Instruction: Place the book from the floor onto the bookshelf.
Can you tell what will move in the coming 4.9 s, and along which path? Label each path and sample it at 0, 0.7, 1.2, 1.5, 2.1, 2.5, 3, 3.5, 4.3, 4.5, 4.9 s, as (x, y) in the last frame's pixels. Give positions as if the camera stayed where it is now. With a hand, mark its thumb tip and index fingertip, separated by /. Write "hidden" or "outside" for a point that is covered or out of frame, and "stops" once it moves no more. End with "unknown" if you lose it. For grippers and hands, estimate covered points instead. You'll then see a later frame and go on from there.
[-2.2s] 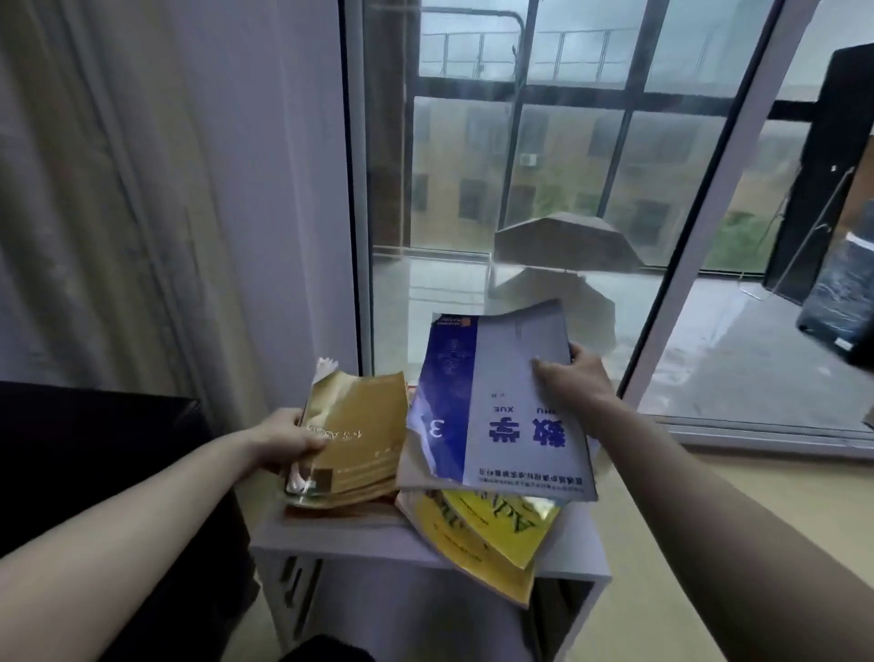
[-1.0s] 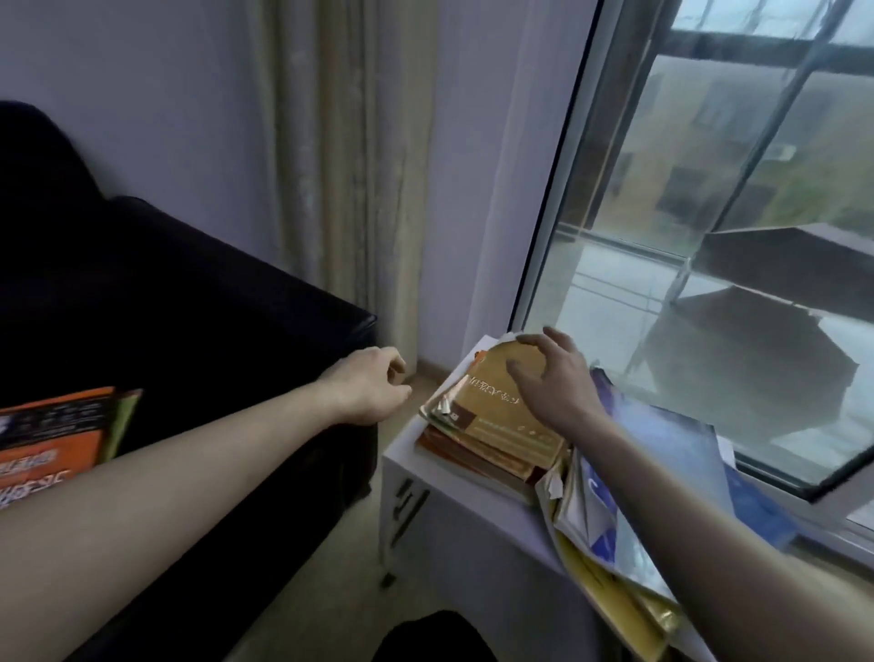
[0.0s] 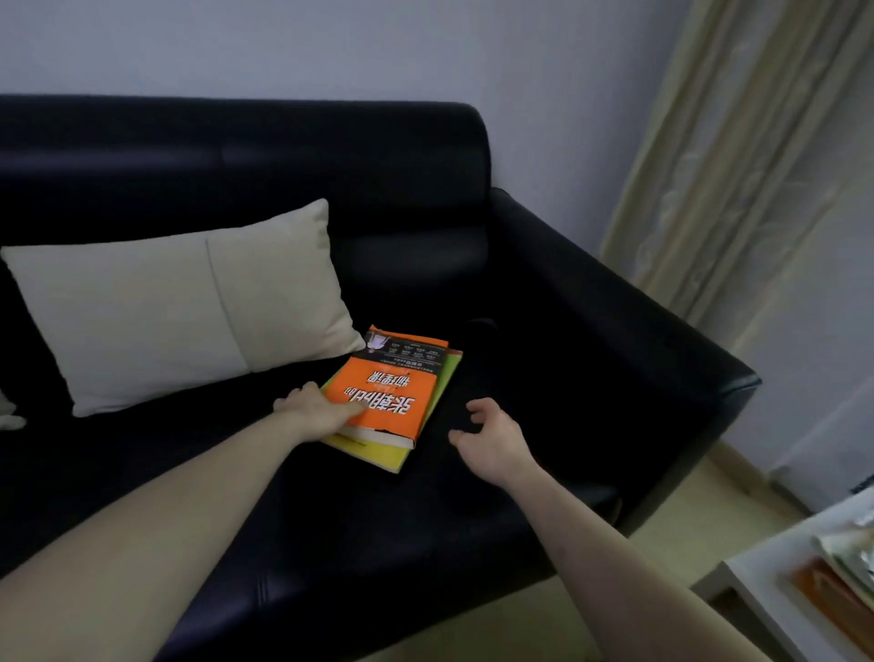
stack of books with bright orange cover: (391, 393) (400, 413) (432, 437) (454, 448) (566, 422) outside outside outside hidden hidden hidden
left hand: (369, 398)/(318, 395) (349, 421)/(315, 429) (386, 475)/(389, 475) (396, 476)/(403, 470) (499, 424)/(501, 415) outside outside outside outside outside outside
right hand: (451, 431)/(472, 399) (430, 440)/(433, 444) (476, 459)/(482, 453) (488, 470)/(488, 459) (622, 419)/(622, 423) outside outside outside outside outside outside

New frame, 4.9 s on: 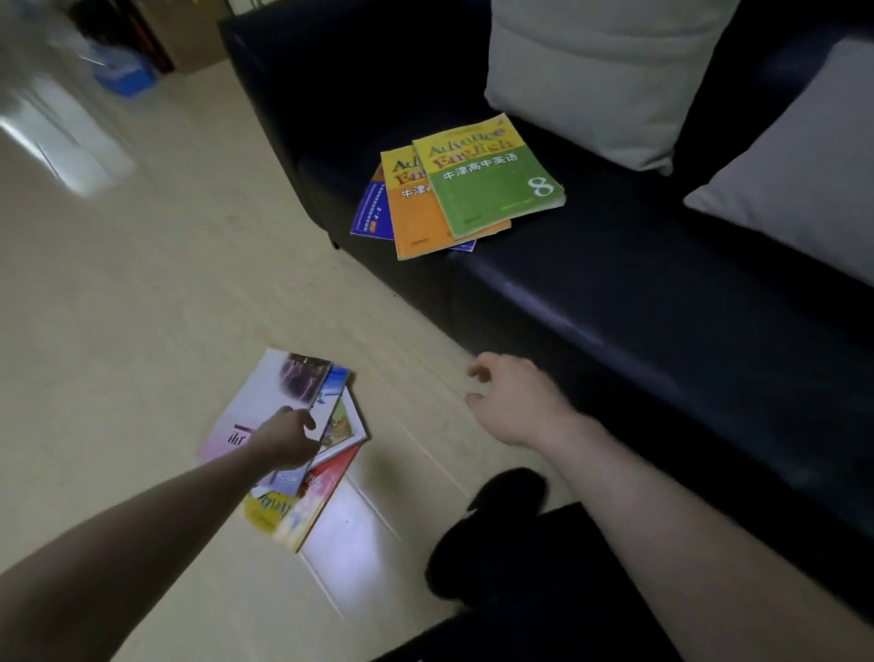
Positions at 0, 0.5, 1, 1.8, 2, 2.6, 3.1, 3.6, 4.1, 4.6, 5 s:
pink physics book bundled with a blue book: (273, 410) (273, 410) (270, 407) (405, 424) (414, 416) (434, 394) (438, 394) (438, 399) (468, 380) (825, 396) hidden
illustrated magazine bundled with red-yellow book: (325, 457) (325, 457) (325, 457) (325, 457) (325, 457) (300, 420) (300, 423) (298, 422) (331, 441) (516, 406) outside
left hand: (317, 446)/(312, 427) (314, 456)/(282, 419) (300, 455)/(286, 427) (342, 401)/(371, 396) (367, 393)/(393, 389) (357, 475)/(328, 407) (352, 471)/(331, 406) (338, 454)/(331, 410) (317, 436)/(323, 426) (527, 366)/(520, 354) outside
right hand: (469, 397)/(466, 371) (415, 385)/(415, 370) (441, 401)/(441, 391) (439, 408)/(421, 362) (448, 407)/(437, 404) (466, 397)/(462, 390) (469, 397)/(468, 392) (470, 400)/(469, 395) (502, 387)/(496, 378) outside unknown

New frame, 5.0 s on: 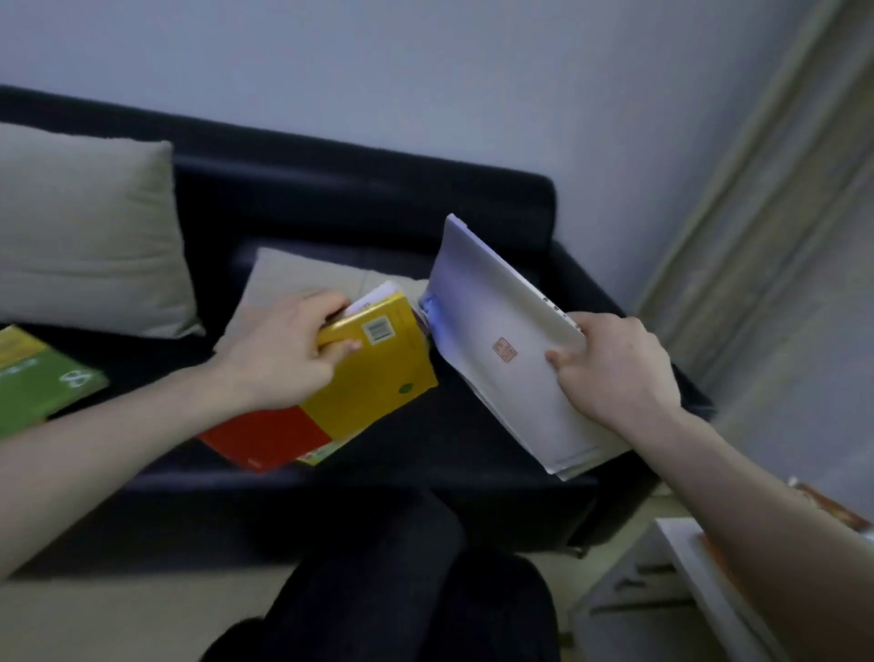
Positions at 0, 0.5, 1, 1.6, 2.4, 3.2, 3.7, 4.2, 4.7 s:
pink physics book bundled with a blue book: (516, 355) outside outside outside hidden hidden hidden hidden hidden
illustrated magazine bundled with red-yellow book: (335, 382) (600, 363) (771, 374) outside outside stops
green and orange Advance English books: (38, 379) (38, 379) (38, 379) (38, 379) (38, 379) (38, 379) (32, 373) (27, 366) (65, 347)
left hand: (360, 339)/(345, 329) (684, 314)/(665, 305) outside outside (677, 447)/(721, 439) (72, 399)/(7, 374) unknown
right hand: (558, 346)/(553, 346) outside outside outside outside/(846, 488) (273, 362)/(265, 346) (253, 375)/(252, 361) (266, 373)/(256, 365) (305, 384)/(295, 378)

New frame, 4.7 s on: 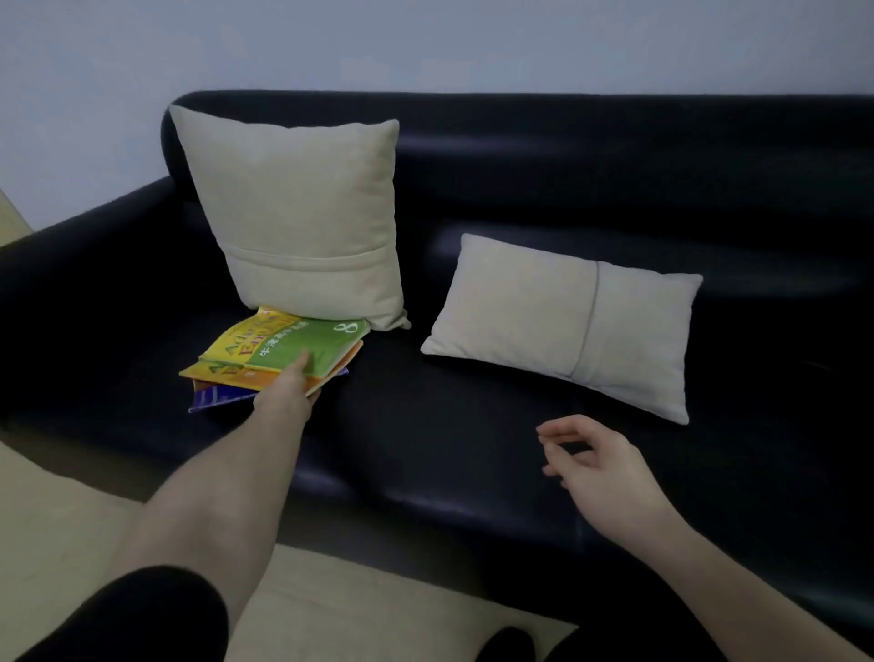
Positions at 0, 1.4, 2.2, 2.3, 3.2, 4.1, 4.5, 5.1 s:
green and orange Advance English books: (287, 348) outside outside outside hidden outside outside outside
thin dark blue textbook: (225, 393) outside outside outside hidden hidden hidden hidden
left hand: (305, 352)/(283, 376) outside outside outside unknown
right hand: (549, 443)/(537, 435) outside outside outside unknown

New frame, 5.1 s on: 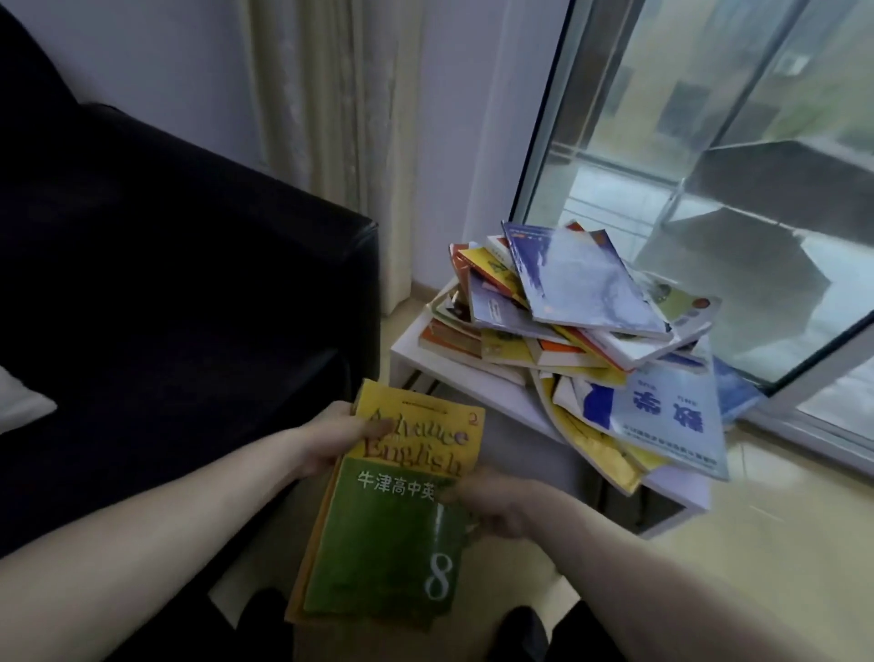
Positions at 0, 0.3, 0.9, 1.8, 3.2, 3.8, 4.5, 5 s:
green and orange Advance English books: (396, 502) (418, 493) (409, 485) (418, 502) (436, 417) (419, 416) (420, 404) (417, 415)
left hand: (390, 429)/(391, 429) (402, 419)/(406, 423) (374, 411)/(384, 411) (413, 449)/(418, 447) (427, 390)/(422, 417) (406, 394)/(407, 407) (412, 395)/(402, 398) (406, 377)/(399, 397)
right hand: (434, 499)/(423, 492) (454, 477)/(447, 474) (454, 462)/(445, 441) (465, 485)/(461, 475) (420, 453)/(421, 452) (413, 443)/(424, 429) (391, 442)/(422, 409) (391, 437)/(426, 396)

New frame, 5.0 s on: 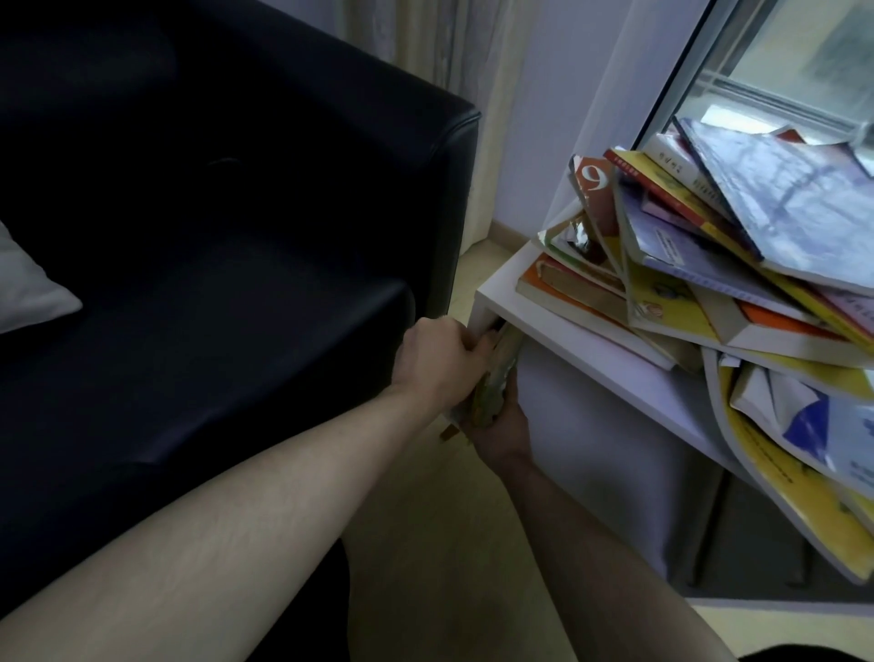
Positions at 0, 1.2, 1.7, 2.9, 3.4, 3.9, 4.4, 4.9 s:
illustrated magazine bundled with red-yellow book: (710, 202) (710, 202) (710, 202) (858, 255) outside outside outside outside
green and orange Advance English books: (494, 379) (512, 398) stops
thin dark blue textbook: (792, 205) (792, 205) (791, 215) (568, 195) (604, 211) (653, 240) (648, 247) (623, 259)
left hand: (491, 330)/(476, 354) (680, 245)/(700, 220) outside/(794, 194) (478, 188)/(482, 162) (531, 205)/(524, 178) (678, 246)/(644, 215) (693, 293)/(644, 220) (711, 311)/(690, 273)
right hand: (455, 400)/(506, 358) outside outside outside outside outside outside outside/(841, 387)

